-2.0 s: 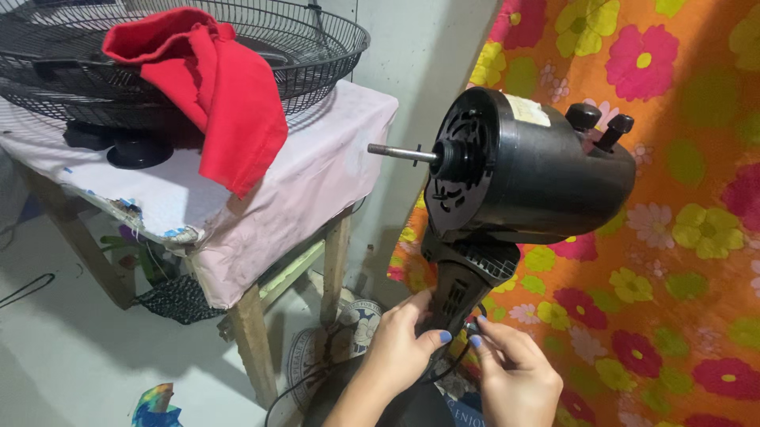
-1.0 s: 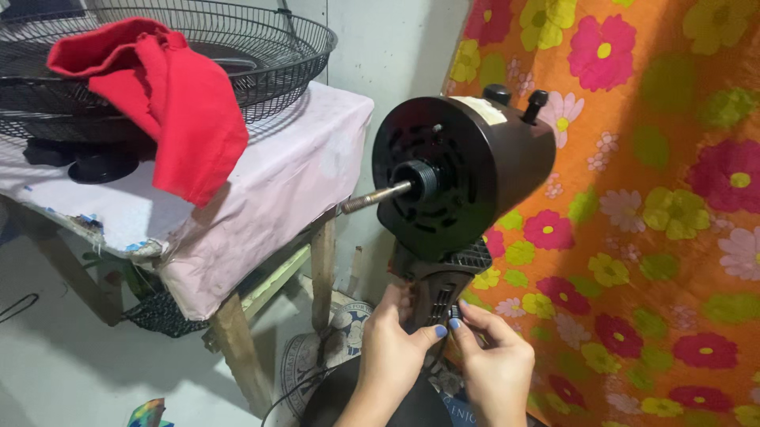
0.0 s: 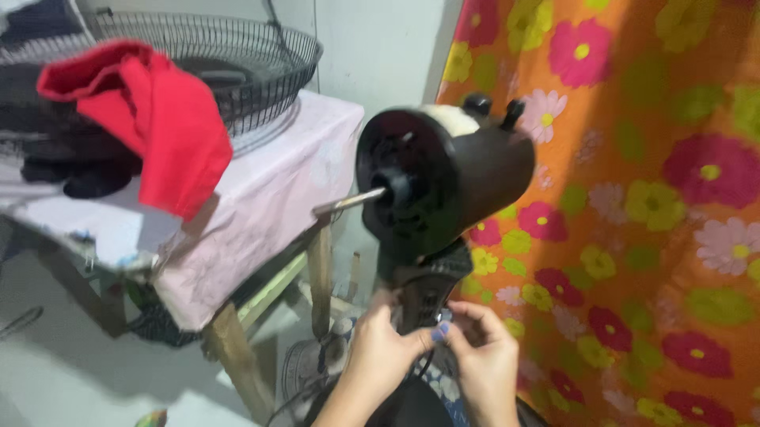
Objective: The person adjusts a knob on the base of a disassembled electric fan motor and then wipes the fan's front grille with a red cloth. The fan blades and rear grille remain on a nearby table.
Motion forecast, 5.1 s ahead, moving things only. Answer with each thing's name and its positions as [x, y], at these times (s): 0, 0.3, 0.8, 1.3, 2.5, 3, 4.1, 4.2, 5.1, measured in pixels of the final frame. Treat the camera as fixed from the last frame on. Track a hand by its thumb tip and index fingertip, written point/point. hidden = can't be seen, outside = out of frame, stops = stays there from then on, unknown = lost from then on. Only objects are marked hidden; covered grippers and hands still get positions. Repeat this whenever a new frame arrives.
black fan motor on its stand: [442, 180] [421, 190] [398, 167] [425, 101] [341, 97] [326, 100] [338, 148] [342, 151] [359, 201]
small black screw knob: [444, 318] [436, 318] [427, 307] [444, 272] [426, 260] [406, 272] [380, 320] [382, 321] [382, 340]
left hand: [438, 334]/[408, 288] [441, 317]/[425, 290] [432, 299]/[413, 281] [450, 265]/[426, 264] [414, 247]/[405, 247] [395, 263]/[385, 264] [378, 310]/[368, 304] [380, 312]/[370, 307] [382, 343]/[366, 338]
right hand: [447, 328]/[450, 310] [431, 330]/[438, 313] [422, 317]/[429, 298] [440, 288]/[448, 263] [407, 335]/[409, 299] [376, 350]/[386, 320] [383, 339]/[386, 310] [384, 341]/[387, 311] [386, 361]/[384, 333]

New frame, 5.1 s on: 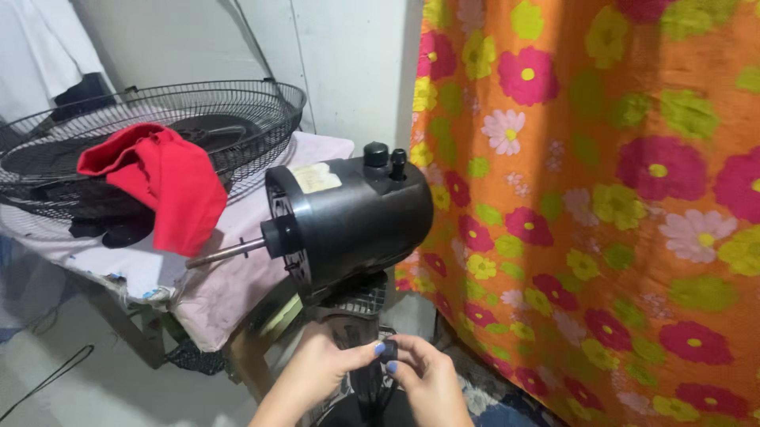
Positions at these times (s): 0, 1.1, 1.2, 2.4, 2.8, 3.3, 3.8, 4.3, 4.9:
black fan motor on its stand: [350, 225] [396, 216] [398, 213] [402, 211] [410, 207] [411, 211] [403, 207] stops
small black screw knob: [388, 351] [414, 353] [415, 353] [416, 354] [418, 354] [429, 354] [421, 353] [420, 351] [425, 348]
left hand: [378, 353]/[367, 349] [379, 368]/[375, 315] [378, 368]/[374, 315] [377, 366]/[368, 310] [380, 369]/[372, 315] [381, 369]/[370, 312] [377, 367]/[369, 314] [381, 366]/[374, 314] [377, 364]/[369, 307]
right hand: [392, 371]/[390, 345] [421, 362]/[423, 337] [423, 362]/[426, 338] [419, 351]/[417, 356] [421, 341]/[422, 370] [443, 335]/[440, 368] [429, 364]/[432, 344] [427, 343]/[425, 348] [436, 345]/[438, 346]

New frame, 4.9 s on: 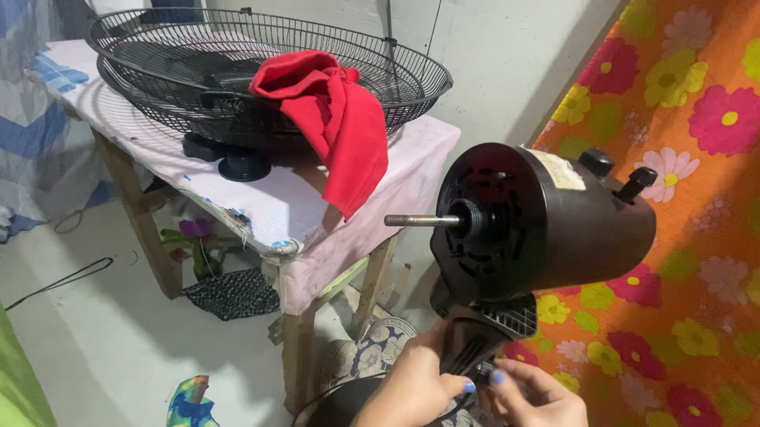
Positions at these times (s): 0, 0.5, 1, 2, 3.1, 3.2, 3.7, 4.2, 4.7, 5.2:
black fan motor on its stand: [541, 222] [540, 221] [543, 221] [493, 214] [490, 215] [493, 216] [492, 215] [500, 221] [484, 228] [473, 236]
small black screw knob: [484, 371] [486, 371] [486, 369] [489, 367] [497, 367] [492, 366] [495, 365] [499, 372] [475, 369] [465, 374]
left hand: [471, 386]/[466, 321] [472, 387]/[466, 318] [469, 386]/[465, 323] [472, 379]/[462, 334] [476, 374]/[472, 343] [477, 377]/[472, 340] [478, 378]/[475, 341] [476, 381]/[465, 339] [451, 410]/[450, 345] [444, 414]/[443, 369]
right hand: [500, 373]/[498, 373] [491, 378]/[492, 372] [490, 365]/[483, 381] [494, 360]/[488, 378] [509, 350]/[492, 378] [506, 358]/[497, 385] [500, 368]/[496, 365] [505, 360]/[501, 380] [561, 366]/[557, 344] [435, 417]/[446, 413]

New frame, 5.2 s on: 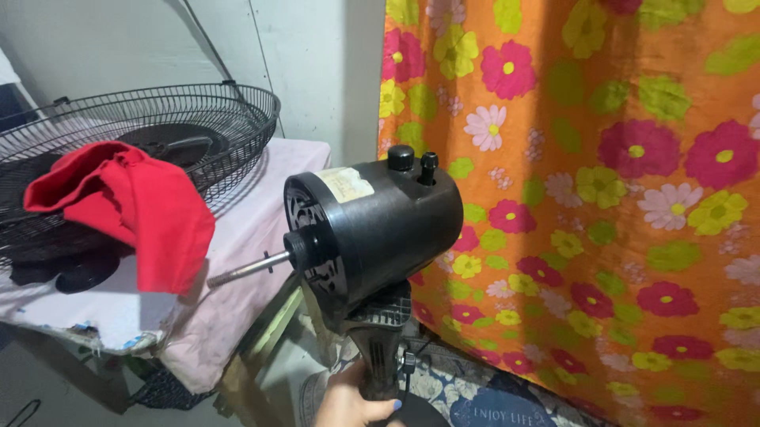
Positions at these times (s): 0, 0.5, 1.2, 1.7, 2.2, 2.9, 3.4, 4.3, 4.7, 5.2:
black fan motor on its stand: [374, 231] [388, 243] [434, 236] [400, 281] hidden hidden hidden hidden hidden hidden
red cloth: [140, 211] [140, 211] [140, 211] [140, 211] [140, 211] [140, 211] [140, 211] [140, 211] [182, 227] [233, 56]
left hand: [396, 404]/[389, 363] [404, 382]/[400, 361] [425, 369]/[405, 347] [423, 384]/[395, 354] [433, 377]/[405, 336] [375, 353]/[394, 345] [432, 368]/[383, 343] [248, 293]/[232, 256] [126, 202]/[135, 185] [132, 28]/[138, 1]
right hand: [396, 409]/[406, 401] [403, 395]/[427, 360] [421, 384]/[430, 359] [425, 415]/[477, 337] [356, 377]/[372, 210] [349, 382]/[371, 224] [377, 402]/[399, 219] [445, 365]/[435, 187] [500, 294]/[453, 143] outside/[261, 37]

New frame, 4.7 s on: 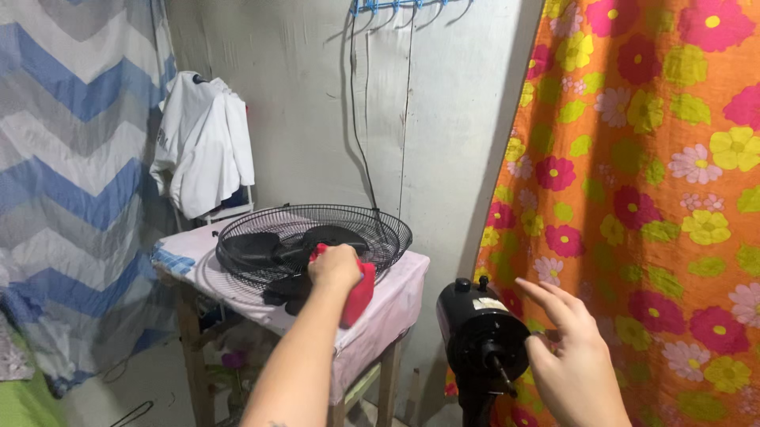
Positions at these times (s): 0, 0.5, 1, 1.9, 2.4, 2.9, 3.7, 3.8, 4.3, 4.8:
red cloth: [356, 285] [422, 216] [486, 240] [461, 252] [500, 229] [559, 145] [658, 168] [571, 145] [674, 182] [644, 118]
black wire fan grille with open hub: [313, 243] [313, 243] [313, 243] [319, 246] [352, 166] [520, 177] [604, 224] [611, 215] [599, 219] [645, 274]
left hand: [352, 267]/[352, 259] [404, 210]/[401, 196] [325, 242]/[273, 254] [311, 260]/[305, 266] [334, 238]/[326, 229] [460, 281]/[431, 238] [518, 345]/[484, 278] [526, 337]/[499, 276] [514, 337]/[484, 270] [521, 350]/[500, 305]
right hand: [536, 335]/[526, 284] [479, 222]/[456, 228] [491, 240]/[496, 216] [468, 253]/[474, 224] [500, 233]/[535, 202] [539, 226]/[536, 159] [641, 213]/[646, 181] [550, 222]/[545, 178] [614, 234]/[623, 188] [562, 163]/[601, 97]

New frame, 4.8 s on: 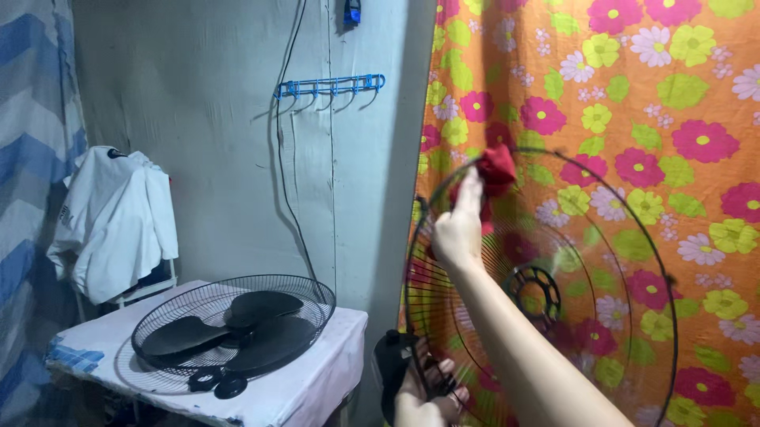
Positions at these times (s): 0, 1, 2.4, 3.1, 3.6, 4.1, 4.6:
red cloth: [493, 178] [555, 291] [512, 397] [537, 376] outside outside outside
black wire fan grille with open hub: [534, 297] [593, 341] outside outside outside [530, 420] [534, 393]
left hand: [447, 385]/[426, 344] outside/[505, 365] outside outside outside outside outside
right hand: [448, 214]/[465, 162] [546, 352]/[542, 301] outside/[511, 415] [530, 418]/[522, 384] outside outside outside

